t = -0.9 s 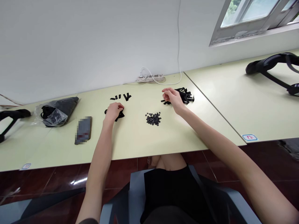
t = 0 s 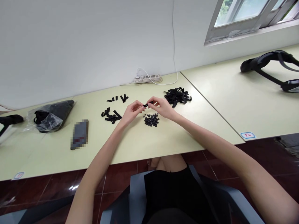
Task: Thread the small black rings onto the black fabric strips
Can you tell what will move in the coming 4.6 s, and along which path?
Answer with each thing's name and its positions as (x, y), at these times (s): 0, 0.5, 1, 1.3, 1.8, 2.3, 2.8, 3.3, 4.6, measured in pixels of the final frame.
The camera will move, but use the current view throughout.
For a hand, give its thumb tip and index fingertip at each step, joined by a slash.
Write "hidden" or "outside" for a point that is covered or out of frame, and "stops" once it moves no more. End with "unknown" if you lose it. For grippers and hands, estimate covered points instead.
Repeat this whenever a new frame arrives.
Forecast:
left hand: (147, 107)/(143, 108) (147, 107)/(146, 108) (145, 109)/(147, 110) (145, 109)/(148, 108) (148, 107)/(148, 105) (147, 107)/(146, 109) (150, 109)/(147, 113) (151, 110)/(147, 113) (147, 110)/(145, 115)
right hand: (148, 104)/(147, 106) (146, 103)/(147, 106) (145, 103)/(149, 106) (145, 106)/(149, 104) (147, 106)/(148, 105) (150, 102)/(150, 101) (149, 108)/(150, 111) (150, 109)/(150, 112) (148, 111)/(147, 113)

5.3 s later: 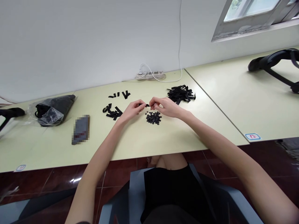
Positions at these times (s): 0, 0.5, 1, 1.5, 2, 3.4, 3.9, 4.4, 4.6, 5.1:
black fabric strip: (148, 105) (150, 105) (149, 102) (149, 101) (148, 101) (155, 96) (178, 83) (185, 87) hidden hidden
left hand: (148, 104)/(145, 109) (149, 103)/(146, 110) (146, 101)/(143, 107) (146, 102)/(148, 103) (146, 102)/(145, 105) (147, 104)/(146, 105) (120, 103)/(121, 101) (115, 104)/(115, 102) (114, 105)/(116, 104) (118, 101)/(120, 100)
right hand: (155, 106)/(151, 108) (149, 109)/(152, 107) (152, 105)/(152, 104) (153, 101)/(152, 102) (151, 99)/(155, 102) (158, 92)/(159, 92) (179, 83)/(178, 83) (181, 87)/(179, 85) (179, 88)/(176, 86) (166, 93)/(161, 93)

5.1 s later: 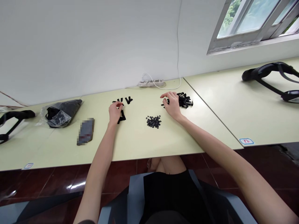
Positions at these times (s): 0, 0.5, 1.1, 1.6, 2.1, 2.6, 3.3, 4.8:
black fabric strip: (119, 107) (149, 109) (148, 111) (152, 109) (152, 109) (152, 110) (151, 110) (154, 115)
left hand: (122, 106)/(123, 105) (150, 106)/(148, 109) (149, 107)/(148, 110) (150, 107)/(148, 112) (152, 110)/(147, 111) (153, 111)/(152, 110) (153, 111)/(152, 114) (155, 116)/(153, 118)
right hand: (165, 99)/(161, 99) (150, 111)/(149, 110) (150, 110)/(154, 116) (153, 107)/(155, 110) (153, 108)/(154, 111) (152, 109)/(154, 112) (153, 112)/(156, 116) (156, 116)/(160, 119)

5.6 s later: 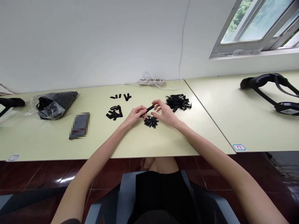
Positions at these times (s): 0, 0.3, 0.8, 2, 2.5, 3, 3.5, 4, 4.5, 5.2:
right hand: (151, 113)/(151, 108) (150, 113)/(148, 115) (153, 114)/(150, 115) (151, 112)/(150, 113) (152, 107)/(153, 110) (152, 107)/(153, 108) (153, 108)/(153, 107) (149, 113)/(152, 111) (153, 107)/(154, 106) (150, 108)/(153, 109)

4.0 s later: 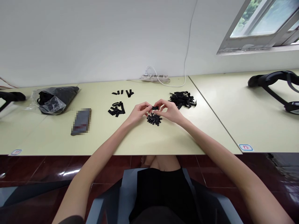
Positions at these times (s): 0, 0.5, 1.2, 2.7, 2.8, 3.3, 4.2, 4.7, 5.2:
black fabric strip: hidden hidden hidden hidden hidden hidden hidden (121, 102) (128, 104)
left hand: (154, 106)/(152, 110) (154, 107)/(152, 110) (155, 108)/(153, 111) (153, 105)/(150, 106) (153, 105)/(149, 106) (151, 104)/(150, 105) (122, 105)/(124, 102) (125, 99)/(126, 98) (119, 94)/(120, 93)
right hand: (153, 110)/(155, 108) (157, 103)/(158, 102) (154, 105)/(157, 106) (156, 103)/(156, 107) (156, 103)/(157, 107) (158, 103)/(161, 102) (174, 92)/(175, 93) (169, 93)/(170, 95) (164, 99)/(164, 100)

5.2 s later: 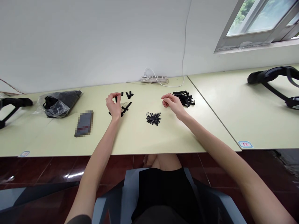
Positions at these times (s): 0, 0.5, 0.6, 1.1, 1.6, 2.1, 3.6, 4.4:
black fabric strip: (128, 106) (129, 101) (129, 101) (143, 107) (148, 113) (151, 109) stops
left hand: (119, 96)/(120, 95) (131, 99)/(131, 99) (132, 100)/(132, 100) (143, 102)/(141, 101) (144, 103)/(146, 102) (144, 105)/(146, 102) (150, 110)/(150, 113) (151, 109)/(149, 114)
right hand: (162, 99)/(163, 100) (160, 102)/(160, 103) (160, 103)/(159, 103) (154, 109)/(152, 110) (149, 113)/(148, 115) (153, 110)/(157, 111) (152, 110)/(153, 113) (151, 111)/(153, 112)

